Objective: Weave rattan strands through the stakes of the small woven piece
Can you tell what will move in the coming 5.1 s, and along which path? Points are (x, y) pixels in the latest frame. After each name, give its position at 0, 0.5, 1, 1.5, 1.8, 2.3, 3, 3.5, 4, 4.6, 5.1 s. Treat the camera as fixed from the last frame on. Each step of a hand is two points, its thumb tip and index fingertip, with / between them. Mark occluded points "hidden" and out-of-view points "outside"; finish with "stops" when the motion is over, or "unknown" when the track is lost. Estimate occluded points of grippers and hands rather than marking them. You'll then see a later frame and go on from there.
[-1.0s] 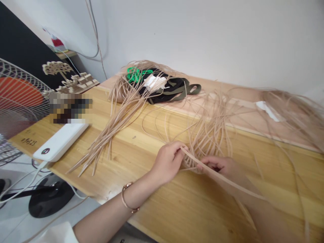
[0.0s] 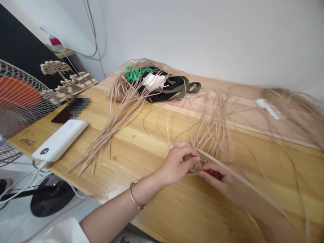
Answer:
small woven rattan piece with long stakes: (196, 165) (185, 168) (178, 165) (178, 163) (181, 163) stops
long flat rattan weaving strand: (223, 167) (217, 149) (201, 147) (202, 147) (203, 147) (201, 159) (201, 160) (201, 161) (202, 163) (201, 152) (205, 146)
left hand: (200, 158)/(201, 162) (190, 153)/(189, 160) (183, 149)/(181, 156) (185, 163)/(181, 163) (184, 169)/(182, 170) (183, 172)/(180, 172) (182, 174)/(180, 172) (180, 174)/(178, 171) (180, 173)/(178, 171) (180, 164)/(178, 165) (184, 173)/(183, 170)
right hand: (201, 171)/(202, 178) (180, 165)/(183, 173) (177, 166)/(183, 173) (186, 172)/(185, 177) (184, 171)/(185, 179) (184, 173)/(185, 183) (186, 174)/(184, 183) (182, 173)/(184, 182) (181, 175)/(182, 181) (184, 169)/(182, 176) (189, 167)/(187, 175)

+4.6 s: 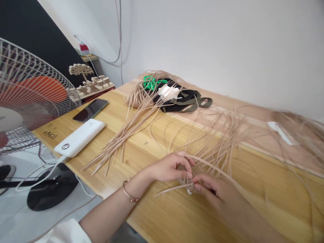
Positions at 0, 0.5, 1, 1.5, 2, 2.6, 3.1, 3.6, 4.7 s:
small woven rattan piece with long stakes: (194, 175) (194, 177) (196, 179) (198, 180) (200, 181) (201, 180) (199, 178) (196, 179) (199, 177)
long flat rattan weaving strand: (215, 169) (219, 164) (221, 164) (223, 164) (225, 170) (224, 174) (219, 172) (213, 195) (220, 164)
left hand: (194, 178)/(192, 178) (197, 188)/(196, 185) (196, 189)/(196, 186) (200, 191)/(199, 187) (201, 192)/(199, 187) (200, 180)/(198, 180) (199, 178)/(199, 178) (194, 173)/(195, 177) (201, 187)/(198, 184)
right hand: (196, 184)/(193, 191) (200, 182)/(198, 190) (202, 182)/(202, 192) (203, 182)/(204, 193) (207, 182)/(211, 193) (205, 181)/(201, 185) (197, 181)/(195, 187) (196, 184)/(198, 192) (200, 189)/(201, 197)

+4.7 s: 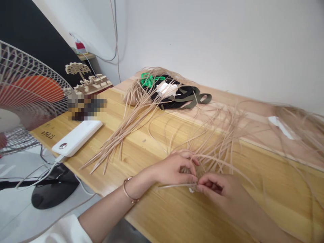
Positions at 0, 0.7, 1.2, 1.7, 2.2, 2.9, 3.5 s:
small woven rattan piece with long stakes: (197, 174) (199, 179) (202, 184) (202, 182) (200, 178) (210, 184) (211, 187)
long flat rattan weaving strand: (219, 161) (221, 176) (228, 197) (228, 173) (182, 184) (211, 190) (230, 190)
left hand: (199, 184)/(196, 181) (200, 191)/(199, 188) (198, 195)/(198, 196) (199, 187)/(198, 188) (187, 159)/(184, 144) (200, 190)/(200, 189) (201, 195)/(204, 194)

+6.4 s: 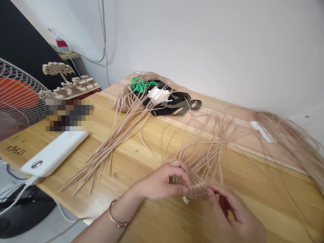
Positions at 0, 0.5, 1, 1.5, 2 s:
small woven rattan piece with long stakes: (194, 186) (190, 186) (190, 189) (186, 188) (185, 186)
long flat rattan weaving strand: (201, 185) (200, 196) (200, 209) (194, 217) (192, 214)
left hand: (191, 194)/(192, 191) (191, 205)/(192, 196) (193, 204)/(193, 205) (188, 203)/(188, 211) (190, 205)/(190, 207)
right hand: (209, 190)/(208, 188) (198, 186)/(199, 186) (203, 200)/(197, 198) (196, 198)/(191, 209) (190, 198)/(190, 206)

